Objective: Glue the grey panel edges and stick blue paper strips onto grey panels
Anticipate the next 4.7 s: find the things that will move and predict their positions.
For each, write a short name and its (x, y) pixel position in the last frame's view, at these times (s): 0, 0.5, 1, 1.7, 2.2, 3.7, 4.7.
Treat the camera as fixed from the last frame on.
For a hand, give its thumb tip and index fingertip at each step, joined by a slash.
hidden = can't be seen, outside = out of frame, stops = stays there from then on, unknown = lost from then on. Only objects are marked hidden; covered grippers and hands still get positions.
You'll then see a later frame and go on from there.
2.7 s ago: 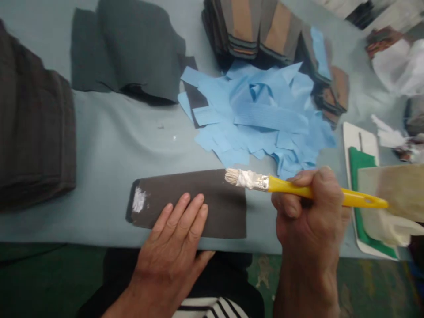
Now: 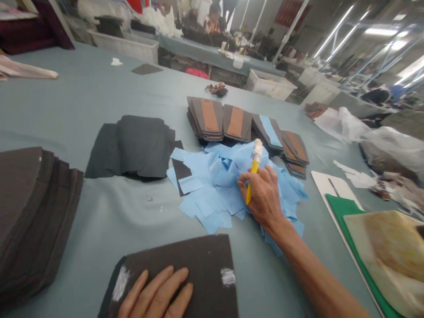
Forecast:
yellow-handled glue brush: (254, 171) (286, 215) (253, 256) outside (159, 284) (154, 259) (153, 260)
blue paper strip: (255, 194) (238, 244) outside outside outside (149, 301) (145, 306)
right hand: (243, 180)/(238, 180) (245, 229)/(255, 243) unknown

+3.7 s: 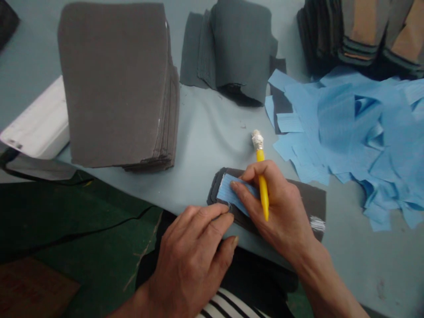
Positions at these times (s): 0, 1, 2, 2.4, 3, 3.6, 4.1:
yellow-handled glue brush: (262, 175) (261, 176) (257, 172) (261, 171) (261, 177) (366, 214) (365, 218)
blue paper strip: (260, 205) (260, 207) (266, 214) (268, 212) (275, 213) (279, 204) (278, 203)
left hand: (228, 231)/(235, 219) (225, 223)/(233, 209) (225, 215)/(232, 201) (222, 213)/(231, 203) (229, 193)/(234, 185) (223, 191)/(235, 181) (219, 191)/(239, 179)
right hand: (238, 182)/(245, 183) (235, 183)/(244, 183) (231, 181)/(238, 177) (236, 179)/(241, 174) (248, 192)/(243, 179) (329, 213)/(338, 213) (330, 216)/(340, 219)

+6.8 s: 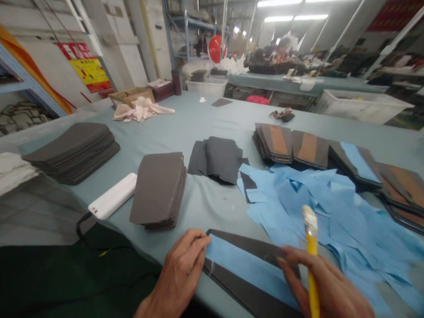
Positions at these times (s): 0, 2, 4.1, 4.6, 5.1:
yellow-handled glue brush: (313, 265) (234, 175) outside outside outside
blue paper strip: (250, 268) (231, 238) (231, 238) (231, 238) hidden
dark grey tapered fabric panel: (224, 159) (215, 158) (253, 264) (246, 267) (241, 267)
left hand: (203, 245)/(214, 240) (201, 237)/(203, 215) unknown
right hand: (289, 264)/(288, 258) (225, 174)/(222, 176) outside (320, 301)/(332, 315) outside

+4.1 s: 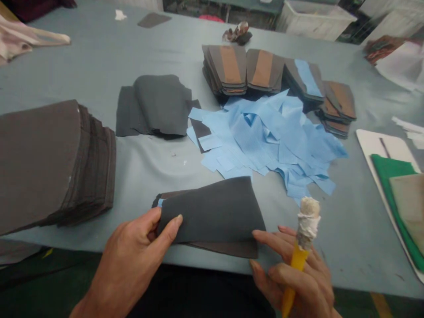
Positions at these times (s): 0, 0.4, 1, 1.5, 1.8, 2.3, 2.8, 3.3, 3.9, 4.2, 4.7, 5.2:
yellow-handled glue brush: (298, 261) (293, 226) (285, 237) (290, 248) (295, 252) (241, 220) (162, 174) (100, 94) (66, 66) (67, 69) (65, 72) (49, 63)
dark grey tapered fabric panel: (212, 212) (209, 216) (205, 217) (215, 224) (215, 224) (208, 220) (173, 205) stops
right hand: (255, 249)/(272, 275) (263, 221)/(271, 228) (263, 233)/(268, 242) (257, 245)/(268, 242) (263, 241)/(272, 243) unknown

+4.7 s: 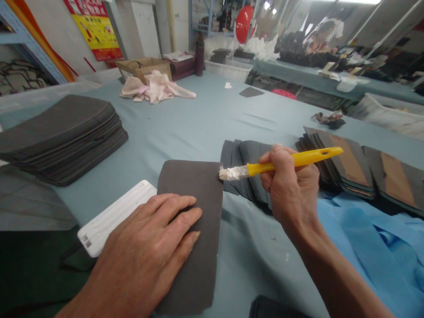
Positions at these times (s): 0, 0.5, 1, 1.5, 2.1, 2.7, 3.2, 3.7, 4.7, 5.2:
yellow-handled glue brush: (280, 164) (281, 160) (284, 180) (306, 243) outside (292, 222) (276, 164) (309, 255) (355, 259) (220, 229)
left hand: (188, 228)/(202, 215) (190, 230)/(202, 215) (193, 230)/(203, 217) (195, 230)/(202, 214) (194, 230)/(202, 215) (192, 230)/(201, 217) (193, 230)/(201, 218) (195, 231)/(203, 215) (231, 273)/(220, 219) (250, 274)/(235, 225)
right hand: (267, 140)/(258, 163) (269, 136)/(261, 164) (267, 153)/(264, 182) (278, 208)/(271, 244) (285, 278)/outside (266, 193)/(258, 224) (263, 143)/(249, 166) (268, 221)/(257, 248) (405, 250)/(364, 259) (204, 205)/(204, 225)

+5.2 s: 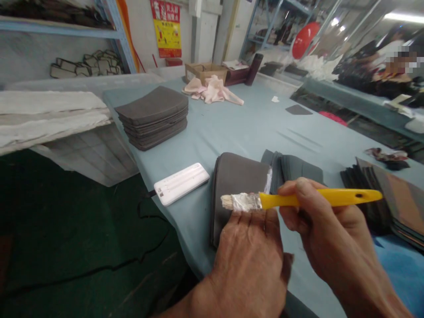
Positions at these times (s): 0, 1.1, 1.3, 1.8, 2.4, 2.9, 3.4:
yellow-handled glue brush: (299, 199) (255, 149) (254, 142) (373, 156) (310, 242) (287, 238) (323, 306)
left hand: (291, 253)/(279, 215) (298, 263)/(271, 208) (292, 258)/(269, 206) (273, 225)/(271, 204) (254, 171)/(258, 185) (252, 174)/(255, 184) (252, 175)/(257, 184)
right hand: (294, 178)/(276, 197) (245, 137)/(243, 160) (244, 129)/(240, 148) (369, 127)/(351, 145) (292, 214)/(282, 230) (254, 206)/(261, 234) (265, 258)/(268, 288)

